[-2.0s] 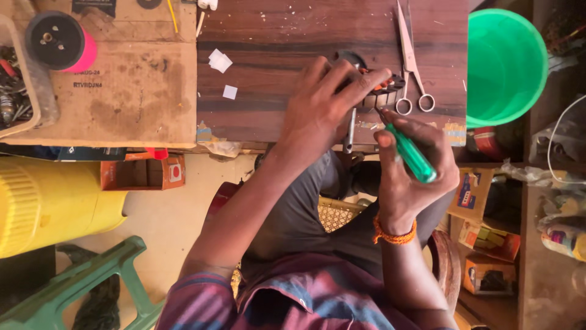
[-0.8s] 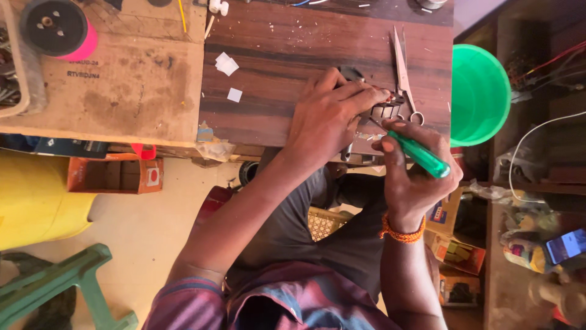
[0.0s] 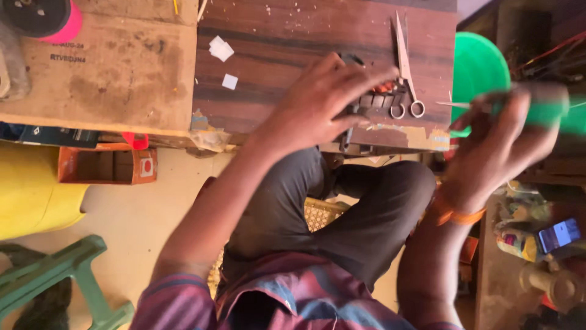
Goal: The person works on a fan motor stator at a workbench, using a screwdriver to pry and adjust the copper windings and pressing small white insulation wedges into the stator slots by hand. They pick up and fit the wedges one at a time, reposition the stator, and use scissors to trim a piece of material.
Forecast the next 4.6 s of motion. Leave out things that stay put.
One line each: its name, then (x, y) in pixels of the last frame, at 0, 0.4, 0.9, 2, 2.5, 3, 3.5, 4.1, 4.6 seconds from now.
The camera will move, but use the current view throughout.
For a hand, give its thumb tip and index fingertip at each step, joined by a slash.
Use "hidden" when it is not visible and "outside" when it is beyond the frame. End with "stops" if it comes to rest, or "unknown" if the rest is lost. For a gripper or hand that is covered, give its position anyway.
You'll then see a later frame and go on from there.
fan motor stator with copper windings: (375, 92) (385, 94) (397, 102) (365, 101) stops
green-handled screwdriver: (508, 108) (358, 20) stops
steel scissors: (405, 72) (405, 72) (405, 72) (419, 110) (439, 201) (374, 219) (351, 224) (349, 224) (470, 180)
small white insulation paper piece: (230, 82) (230, 82) (230, 82) (236, 142) (325, 175) (354, 209) (349, 199) (345, 195) (345, 203)
left hand: (366, 124)/(396, 72) (367, 115)/(372, 83) (358, 127)/(374, 94) (240, 144)/(232, 146) (316, 173)/(322, 166) (355, 203)/(357, 200) (349, 195)/(350, 195) (346, 190)/(346, 192) (340, 203)/(344, 200)
right hand: (497, 93)/(490, 91) (425, 80)/(415, 48) (380, 123)/(387, 80) (428, 156)/(442, 137) (381, 223)/(378, 211) (352, 274)/(341, 238) (335, 289)/(324, 251) (335, 278)/(329, 257) (443, 213)/(452, 181)

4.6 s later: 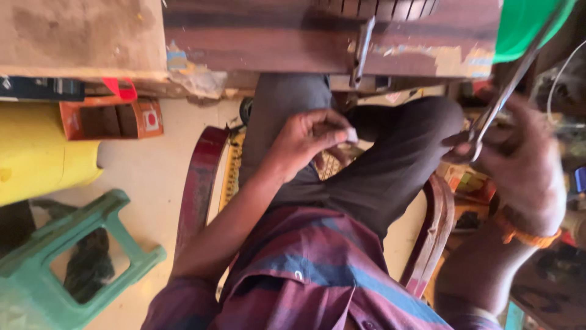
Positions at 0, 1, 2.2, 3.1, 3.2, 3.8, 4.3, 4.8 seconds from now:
steel scissors: (504, 96) outside stops
small white insulation paper piece: (351, 135) (349, 122) (356, 118) (336, 133) (333, 132) (331, 129) (348, 134) (350, 136)
left hand: (345, 134)/(349, 131) (343, 122)/(342, 116) (349, 119)/(348, 110) (325, 136)/(326, 131) (323, 133)/(323, 130) (329, 131)/(320, 125) (341, 150)/(346, 127) (348, 140)/(346, 129)
right hand: (463, 140)/(478, 101) (352, 127)/(356, 117) (366, 132)/(363, 114) (336, 134)/(347, 132) (336, 132)/(346, 130) (329, 129)/(335, 122) (348, 130)/(349, 134) (346, 131)/(341, 131)

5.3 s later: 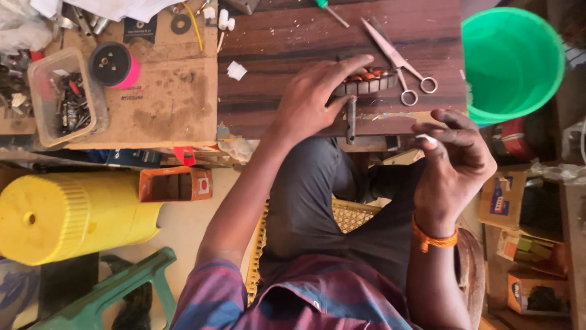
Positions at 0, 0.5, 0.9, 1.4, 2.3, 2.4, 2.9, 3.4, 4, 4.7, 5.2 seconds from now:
fan motor stator with copper windings: (364, 81) (365, 69) (362, 67) (363, 67) (362, 68) (365, 70) (381, 66) (379, 58) (381, 75) (347, 79) (361, 57)
small white insulation paper piece: (425, 139) (386, 69) (376, 72) (378, 67) (376, 72) (376, 76) (383, 75) (387, 74) hidden hidden hidden
left hand: (359, 97)/(372, 50) (363, 81)/(378, 21) (362, 85)/(371, 43) (363, 81)/(370, 46) (361, 81)/(366, 61) (370, 81)/(368, 57) (375, 89)/(376, 70) (381, 86)/(372, 62) (351, 93)/(367, 64) (329, 97)/(335, 73) (361, 80)/(366, 52)
right hand: (424, 138)/(434, 137) (395, 71)/(401, 65) (392, 76)/(386, 71) (387, 72)/(390, 62) (383, 76)/(391, 74) (388, 79)/(394, 74) (396, 77)/(396, 72) (393, 78)/(395, 76) (385, 98)/(372, 80) (366, 107)/(357, 81) (385, 87)/(362, 62)

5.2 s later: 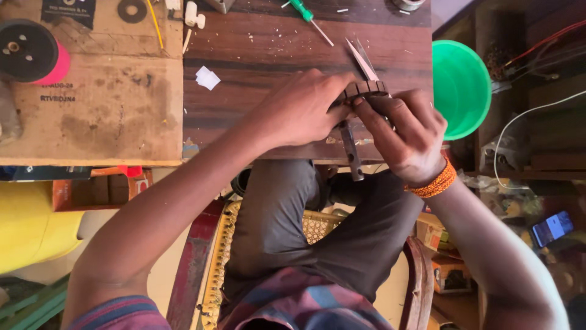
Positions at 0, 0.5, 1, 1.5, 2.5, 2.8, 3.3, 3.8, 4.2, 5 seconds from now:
fan motor stator with copper windings: (361, 95) (359, 118) (359, 133) (355, 144) (350, 132) (360, 116) (347, 112) (348, 116) (355, 120) (357, 120)
green-handled screwdriver: (308, 16) (308, 16) (308, 16) (308, 16) (308, 16) (308, 16) (309, 7) (379, 93) (434, 161) (415, 160)
small white insulation paper piece: hidden (362, 128) (362, 147) (363, 165) hidden hidden hidden hidden hidden hidden
left hand: (352, 112)/(357, 84) (357, 138)/(355, 95) (358, 148)/(347, 124) (352, 161)/(345, 136) (331, 143)/(342, 113) (339, 124)/(358, 102) (336, 143)/(348, 86) (334, 155)/(352, 132) (331, 132)/(364, 103) (331, 134)/(366, 106)
right hand: (376, 123)/(360, 98) (356, 132)/(373, 92) (360, 150)/(373, 106) (360, 157)/(367, 135) (352, 146)/(366, 121) (368, 131)/(371, 96) (307, 7)/outside unknown

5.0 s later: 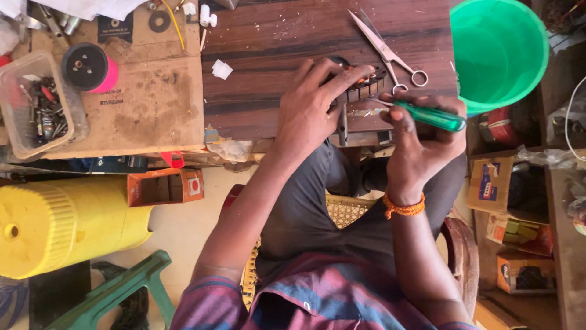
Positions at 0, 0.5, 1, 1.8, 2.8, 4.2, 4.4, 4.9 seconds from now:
fan motor stator with copper windings: (362, 84) (362, 83) (362, 83) (355, 88) (345, 85) (332, 92) stops
green-handled screwdriver: (423, 115) (396, 140) (423, 133) (390, 134) (311, 44) stops
small white insulation paper piece: hidden hidden hidden hidden hidden (223, 67) (224, 75) (229, 129)
left hand: (340, 104)/(367, 66) (343, 102)/(366, 69) (354, 98)/(368, 67) (344, 107)/(360, 73) (336, 117)/(339, 56) (239, 86)/(217, 60) (238, 101)/(222, 80) (231, 136)/(224, 134)
right hand: (395, 106)/(423, 104) (379, 125)/(398, 123) (397, 127)/(418, 119) (357, 123)/(368, 107) (374, 105)/(373, 60) (370, 98)/(392, 66) (403, 86)/(414, 70) (402, 86)/(419, 58)

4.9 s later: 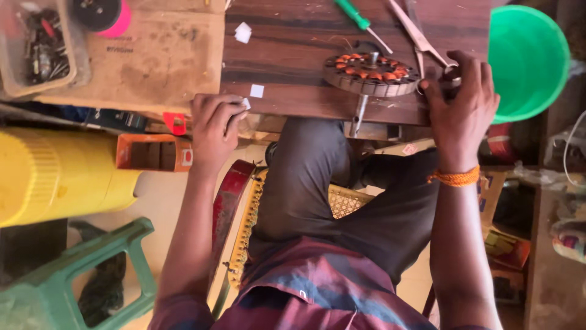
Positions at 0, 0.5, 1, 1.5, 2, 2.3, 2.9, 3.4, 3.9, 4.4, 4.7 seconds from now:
steel scissors: (422, 44) (430, 67) (442, 72) (459, 120) (366, 197) (365, 192) (370, 194) (467, 103) (413, 47) stops
small white insulation paper piece: (245, 104) (253, 95) (262, 85) (333, 145) (360, 162) (358, 162) (354, 163) (337, 176) (308, 173) hidden hidden
left hand: (245, 111)/(240, 108) (265, 100)/(262, 96) (257, 87)/(261, 77) (326, 144)/(331, 135) (359, 158)/(362, 154) (356, 158)/(358, 155) (353, 157)/(357, 157) (328, 174)/(333, 172) (284, 173)/(285, 168) (287, 179)/(288, 171) (274, 174)/(273, 168)
right hand: (429, 86)/(453, 60) (451, 111)/(464, 97) (449, 115)/(478, 72) (444, 174)/(466, 139) (359, 258)/(345, 217) (357, 256)/(349, 222) (361, 252)/(357, 231) (474, 136)/(494, 101) (345, 180)/(354, 164) (341, 187)/(343, 180) (342, 197)/(338, 181)

